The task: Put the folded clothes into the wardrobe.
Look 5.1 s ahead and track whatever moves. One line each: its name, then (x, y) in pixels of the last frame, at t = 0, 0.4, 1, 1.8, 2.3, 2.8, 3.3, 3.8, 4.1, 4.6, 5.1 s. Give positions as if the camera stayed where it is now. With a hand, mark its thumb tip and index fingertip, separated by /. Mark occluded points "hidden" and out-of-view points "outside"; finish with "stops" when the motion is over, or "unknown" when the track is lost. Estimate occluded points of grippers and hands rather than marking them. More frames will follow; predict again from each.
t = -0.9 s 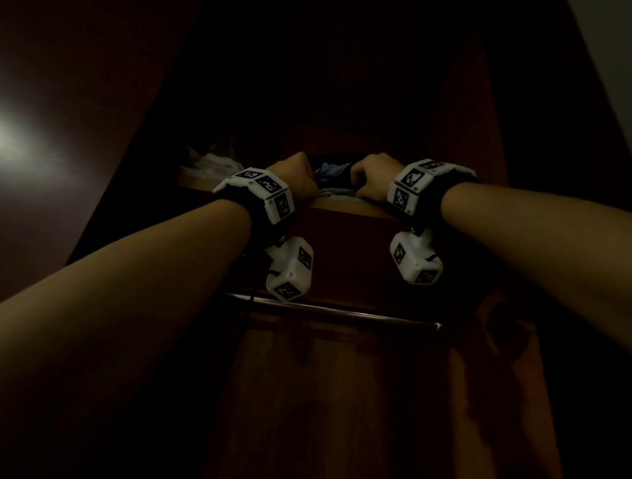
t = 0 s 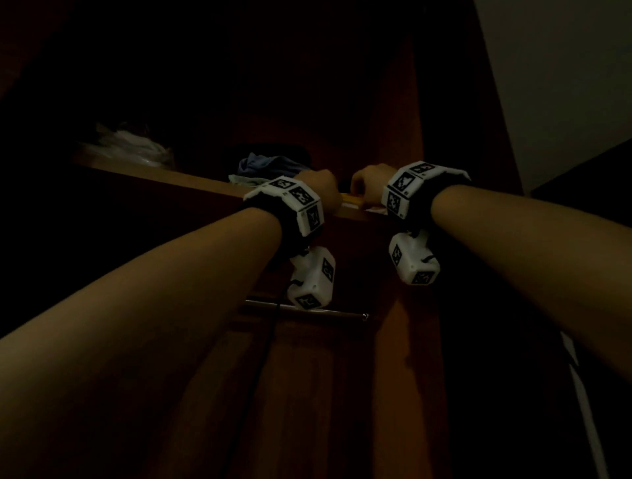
yellow and white folded clothes: (352, 201) (345, 200) (358, 196) (361, 199) (364, 192) (360, 197) (339, 198) stops
left hand: (328, 195)/(323, 203) (324, 192)/(322, 200) (345, 192)/(333, 191) (341, 192)/(334, 198) (331, 189)/(329, 204) (333, 189)/(331, 199) (244, 159)/(233, 149) (256, 172)/(257, 153) (252, 174)/(255, 154) (250, 177)/(260, 164) (260, 178)/(269, 132)
right hand: (360, 203)/(355, 191) (366, 197)/(365, 200) (371, 200)/(376, 198) (368, 185)/(370, 181) (370, 188)/(373, 184) (353, 178)/(351, 169) (318, 183)/(314, 157) (313, 164)/(316, 148) (302, 161)/(301, 150) (311, 154)/(307, 159) (271, 174)/(277, 156)

